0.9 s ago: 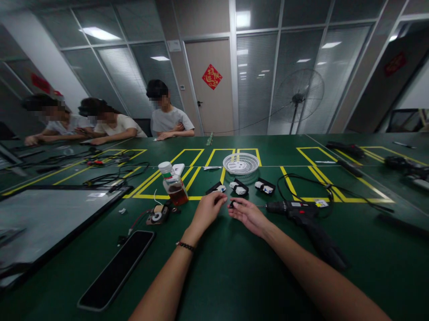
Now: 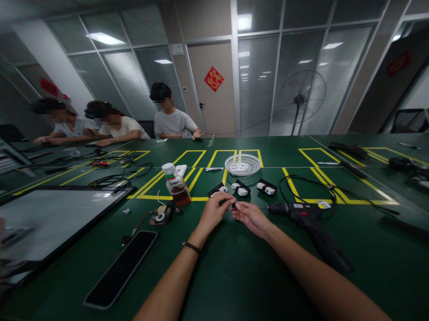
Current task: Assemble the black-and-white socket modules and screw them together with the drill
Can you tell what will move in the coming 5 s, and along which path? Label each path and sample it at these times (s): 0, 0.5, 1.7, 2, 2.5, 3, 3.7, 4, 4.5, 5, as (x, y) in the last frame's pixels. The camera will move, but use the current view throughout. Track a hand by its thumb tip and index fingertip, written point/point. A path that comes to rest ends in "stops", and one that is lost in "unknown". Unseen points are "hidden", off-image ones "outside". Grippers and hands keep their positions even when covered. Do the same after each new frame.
left hand: (234, 200)/(236, 200) (233, 201)/(236, 200) (230, 210)/(231, 206) (230, 210)/(230, 205) (230, 208)/(232, 205) (230, 210)/(233, 204) (232, 204)/(233, 201) (231, 203)/(232, 203) (219, 197)/(210, 189) (218, 193)/(215, 190)
right hand: (237, 205)/(233, 204) (237, 205)/(233, 205) (230, 213)/(229, 206) (230, 215)/(229, 211) (235, 209)/(231, 207) (236, 207)/(232, 205) (237, 206)/(233, 204) (236, 206)/(234, 204) (236, 208)/(231, 204) (236, 203)/(233, 199)

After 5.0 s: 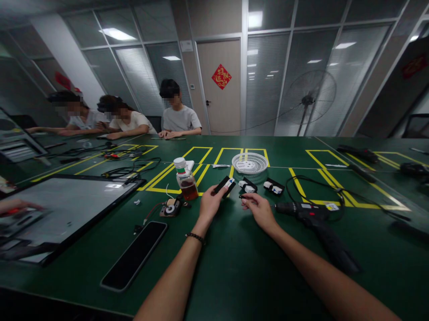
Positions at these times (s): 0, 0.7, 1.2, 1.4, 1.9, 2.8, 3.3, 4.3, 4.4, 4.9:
black-and-white socket module: (225, 187) (243, 193) (244, 194) (245, 195) (244, 195) (245, 199) stops
small black socket insert: (241, 196) (246, 188) (246, 189) (246, 190) hidden hidden hidden hidden hidden hidden
left hand: (227, 188)/(224, 186) (245, 194)/(242, 192) (250, 197)/(250, 195) (250, 198)/(250, 195) (248, 197)/(248, 195) (246, 197)/(248, 198) (248, 196)/(251, 195) (243, 191)/(246, 193) (243, 192)/(247, 193) (245, 194)/(247, 193)
right hand: (245, 199)/(242, 195) (250, 188)/(245, 184) (249, 192)/(245, 188) (250, 192)/(245, 190) (253, 195)/(243, 189) (254, 197)/(242, 191) (251, 192)/(248, 190) (251, 192)/(247, 192) (251, 192)/(247, 192) (251, 193)/(251, 190)

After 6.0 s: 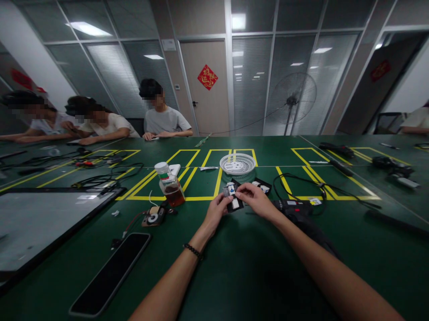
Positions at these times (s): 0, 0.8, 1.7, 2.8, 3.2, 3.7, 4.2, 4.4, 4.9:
left hand: (232, 197)/(233, 192) (235, 200)/(234, 194) (240, 201)/(234, 192) (239, 202)/(230, 189) (240, 202)/(230, 190) (239, 203)/(230, 190) (233, 197)/(231, 191) stops

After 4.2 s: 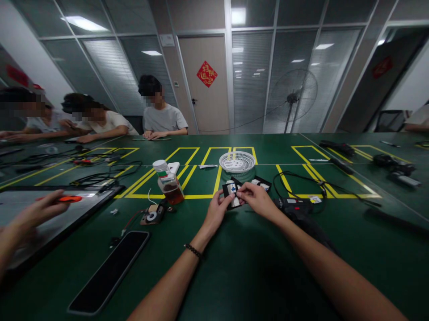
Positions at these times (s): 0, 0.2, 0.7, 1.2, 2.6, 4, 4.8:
black-and-white socket module: (232, 195) (232, 196) (233, 196) (233, 196) (233, 197) (222, 187) (219, 187)
left hand: (232, 195)/(231, 189) (233, 195)/(232, 190) (233, 196)/(235, 192) (233, 196)/(233, 190) (233, 196)/(234, 191) (225, 189)/(219, 187) (225, 188)/(219, 182)
right hand: (239, 194)/(239, 195) (238, 195)/(240, 194) (238, 195)/(242, 195) (238, 194)/(240, 194) (238, 194)/(238, 194) (311, 202)/(304, 200) (307, 201)/(301, 199)

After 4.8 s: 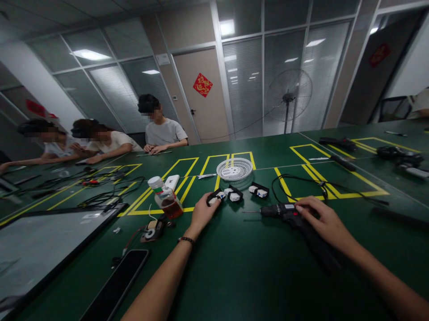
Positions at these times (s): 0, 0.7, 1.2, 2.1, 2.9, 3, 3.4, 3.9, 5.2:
black-and-white socket module: (215, 198) (207, 200) stops
left hand: (220, 199)/(215, 193) (216, 201)/(208, 192) (216, 202)/(207, 192) (216, 201)/(207, 194) (216, 201)/(207, 192) (216, 201)/(207, 192) (216, 202)/(208, 192) (216, 202)/(209, 194) (206, 198)/(200, 190)
right hand: (301, 209)/(295, 206) (217, 198)/(216, 197) (218, 198)/(216, 198) (217, 198)/(217, 198) (227, 198)/(224, 197) (231, 197)/(229, 196) (227, 199)/(224, 196) (222, 201)/(219, 198) (257, 195)/(261, 185)

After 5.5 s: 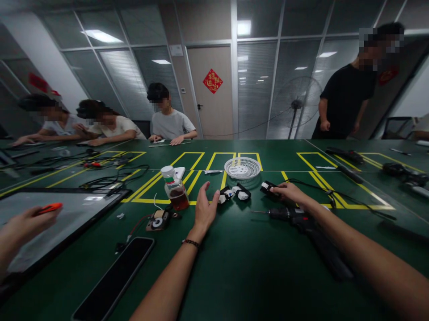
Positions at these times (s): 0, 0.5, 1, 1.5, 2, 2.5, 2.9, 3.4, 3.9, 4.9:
black-and-white socket module: (270, 189) (252, 218) (252, 228) (240, 216) (229, 204) (222, 203) (222, 203) (224, 202) (224, 202) (228, 203)
black cordless drill: (307, 226) (307, 226) (307, 226) (309, 227) (312, 227) (321, 198) (312, 212) (307, 225) (303, 227) (306, 229)
left hand: (217, 193)/(210, 183) (236, 203)/(239, 196) (252, 233)/(257, 226) (243, 218)/(247, 213) (232, 206)/(235, 202) (227, 204)/(228, 198) (227, 204)/(228, 198) (230, 206)/(228, 197) (231, 207)/(228, 197) (235, 209)/(226, 198)
right hand: (272, 189)/(274, 190) (260, 215)/(255, 210) (260, 229)/(253, 219) (288, 212)/(290, 207) (314, 233)/(319, 226) (327, 212)/(324, 202) (309, 215)/(297, 217) (299, 232)/(289, 234) (294, 235)/(285, 238) (297, 236)/(289, 238)

